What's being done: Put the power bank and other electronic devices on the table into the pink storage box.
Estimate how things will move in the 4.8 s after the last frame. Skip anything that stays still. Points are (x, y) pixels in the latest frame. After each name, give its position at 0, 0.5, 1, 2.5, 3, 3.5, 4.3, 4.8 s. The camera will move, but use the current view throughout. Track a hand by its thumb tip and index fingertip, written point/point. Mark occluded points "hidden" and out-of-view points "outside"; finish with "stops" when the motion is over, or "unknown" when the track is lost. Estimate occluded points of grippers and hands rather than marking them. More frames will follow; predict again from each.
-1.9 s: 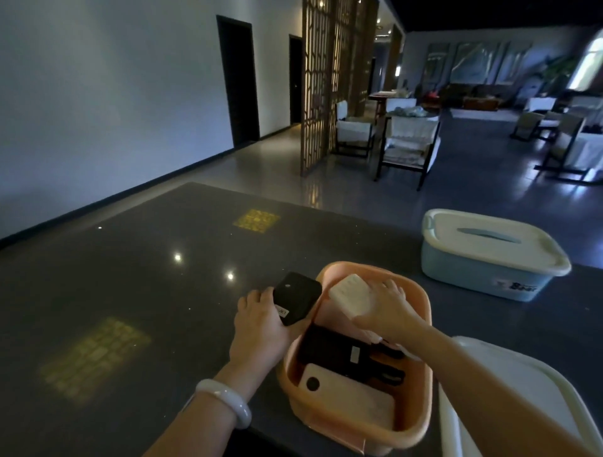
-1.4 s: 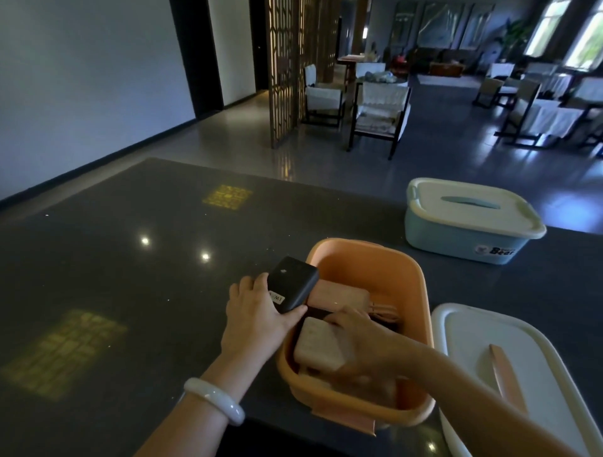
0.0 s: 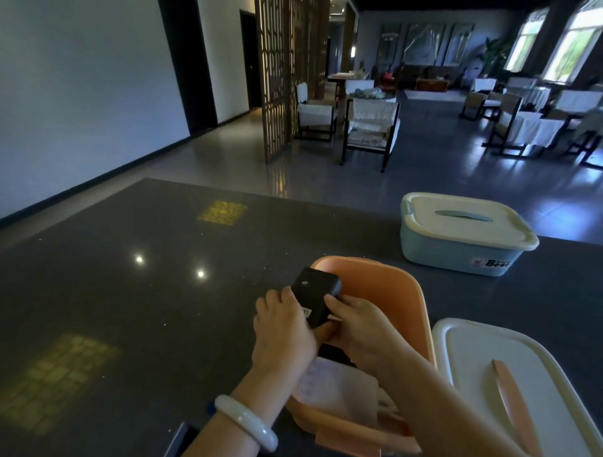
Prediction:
black power bank with label and strap: (312, 297) (326, 318) (327, 293) (335, 338) stops
left hand: (328, 318)/(292, 281) (310, 286)/(315, 282) (312, 286)/(308, 276) (298, 304)/(298, 300) (266, 314)/(262, 302) outside unknown
right hand: (327, 299)/(317, 296) (342, 296)/(323, 295) (316, 318)/(333, 274) (329, 350)/(323, 312) (304, 299)/(301, 283) outside unknown

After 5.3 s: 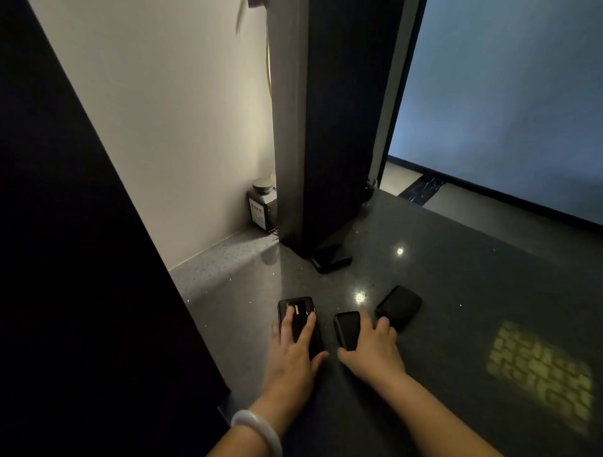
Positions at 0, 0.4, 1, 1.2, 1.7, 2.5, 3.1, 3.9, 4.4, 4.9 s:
large glossy black power bank: (300, 322) (325, 345) (365, 373) (428, 422) hidden hidden hidden hidden hidden hidden
small black power bank: (349, 330) (370, 353) (431, 405) outside hidden hidden hidden hidden hidden hidden
left hand: (327, 350)/(312, 308) (361, 380)/(308, 309) (389, 402)/(348, 332) outside/(416, 371) unknown
right hand: (336, 345)/(364, 306) (355, 366)/(391, 339) (414, 416)/(454, 395) outside unknown

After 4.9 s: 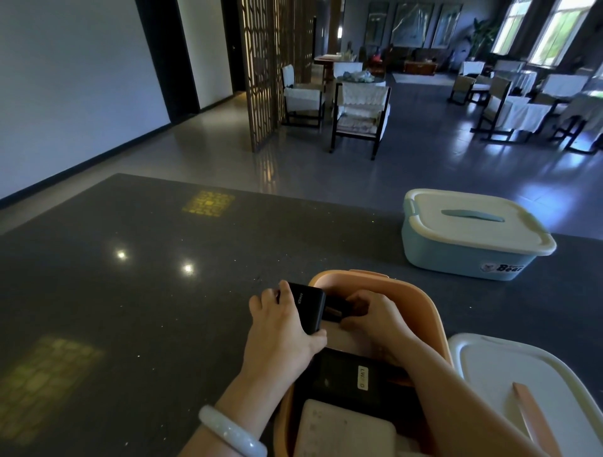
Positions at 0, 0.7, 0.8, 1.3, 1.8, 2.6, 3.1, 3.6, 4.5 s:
large glossy black power bank: (303, 312) (308, 303) (309, 305) (316, 328) (327, 309) (345, 328) (344, 328) (345, 327) hidden
left hand: (326, 321)/(282, 267) (330, 313)/(285, 261) (332, 316)/(287, 264) (313, 288)/(306, 277) (317, 292)/(312, 295) (308, 310)/(303, 287) (307, 311)/(303, 290) (309, 311)/(305, 290) outside
right hand: (342, 321)/(343, 301) (315, 300)/(311, 313) (317, 304)/(310, 313) (328, 306)/(317, 310) (314, 340)/(330, 282) (346, 346)/(341, 302) (351, 333)/(352, 304) (351, 334)/(354, 304) outside

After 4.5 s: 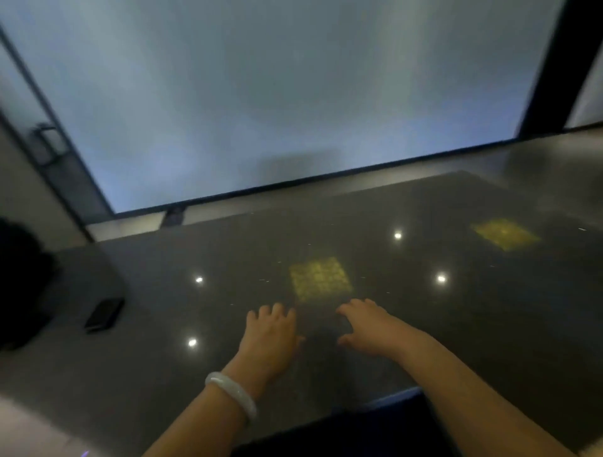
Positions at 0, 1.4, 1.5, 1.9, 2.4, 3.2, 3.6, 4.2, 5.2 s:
small rounded black power bank: (104, 315) (59, 300) (55, 302) (53, 303) (81, 306) (331, 311) outside outside outside
compact glossy black power bank: hidden (12, 327) (12, 327) (19, 324) (56, 318) (302, 296) (585, 394) outside outside
left hand: (304, 334)/(293, 307) (59, 334)/(41, 328) (52, 333)/(28, 324) (43, 327)/(11, 320) (71, 321)/(51, 312) (310, 304)/(301, 275) (594, 418)/(566, 351) outside outside
right hand: (335, 338)/(336, 310) (65, 328)/(103, 296) (69, 328)/(96, 295) (70, 329)/(99, 300) (105, 326)/(130, 301) (333, 314)/(365, 297) outside outside outside

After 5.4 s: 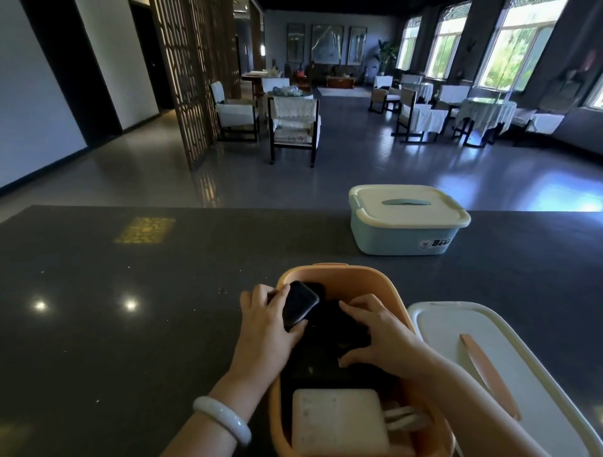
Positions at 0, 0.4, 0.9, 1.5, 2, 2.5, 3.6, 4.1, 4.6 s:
small rounded black power bank: (352, 329) (361, 306) (350, 299) (347, 298) (347, 296) hidden hidden hidden hidden
compact glossy black power bank: (296, 303) (295, 303) (296, 303) (297, 304) (296, 304) (306, 298) (365, 287) (366, 297) (366, 297)
left hand: (305, 323)/(290, 281) (306, 319)/(291, 278) (308, 315)/(293, 275) (306, 321)/(292, 278) (307, 322)/(293, 279) (317, 315)/(303, 274) (311, 321)/(295, 275) (312, 321)/(297, 278) (312, 322)/(299, 280)
right hand: (337, 360)/(337, 296) (348, 306)/(345, 288) (359, 297)/(352, 289) (346, 294)/(349, 293) (349, 294)/(350, 285) (317, 291)/(317, 290) (366, 286)/(370, 279) (365, 296)/(371, 286) (369, 294)/(369, 277)

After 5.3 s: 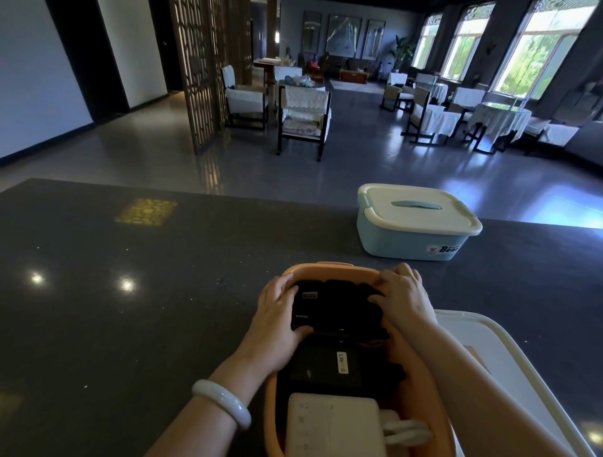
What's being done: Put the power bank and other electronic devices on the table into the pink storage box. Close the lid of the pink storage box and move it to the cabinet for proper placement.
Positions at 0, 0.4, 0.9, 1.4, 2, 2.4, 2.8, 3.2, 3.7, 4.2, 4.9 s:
compact glossy black power bank: (368, 300) (368, 299) (362, 298) (355, 297) (355, 297) (355, 297) hidden hidden hidden hidden hidden
white lid with pink handle: (493, 379) (493, 379) (493, 379) (493, 379) (493, 394) (520, 378) (506, 327) (358, 349) (350, 351) (366, 381) (366, 381)
left hand: (314, 322)/(303, 277) (318, 324)/(302, 279) (348, 313)/(332, 269) (468, 345)/(450, 294) (482, 419)/(430, 375) (500, 396)/(465, 382) (471, 334)/(446, 310) (291, 357)/(271, 325) (273, 358)/(262, 328) (345, 432)/(336, 358) outside/(340, 384)
right hand: (370, 293)/(375, 279) (373, 293)/(378, 279) (365, 293)/(366, 274) (492, 328)/(489, 302) (550, 411)/(548, 386) (575, 394)/(571, 369) (554, 339)/(545, 320) (427, 359)/(420, 349) (425, 367)/(414, 366) (400, 435)/(383, 359) outside/(371, 402)

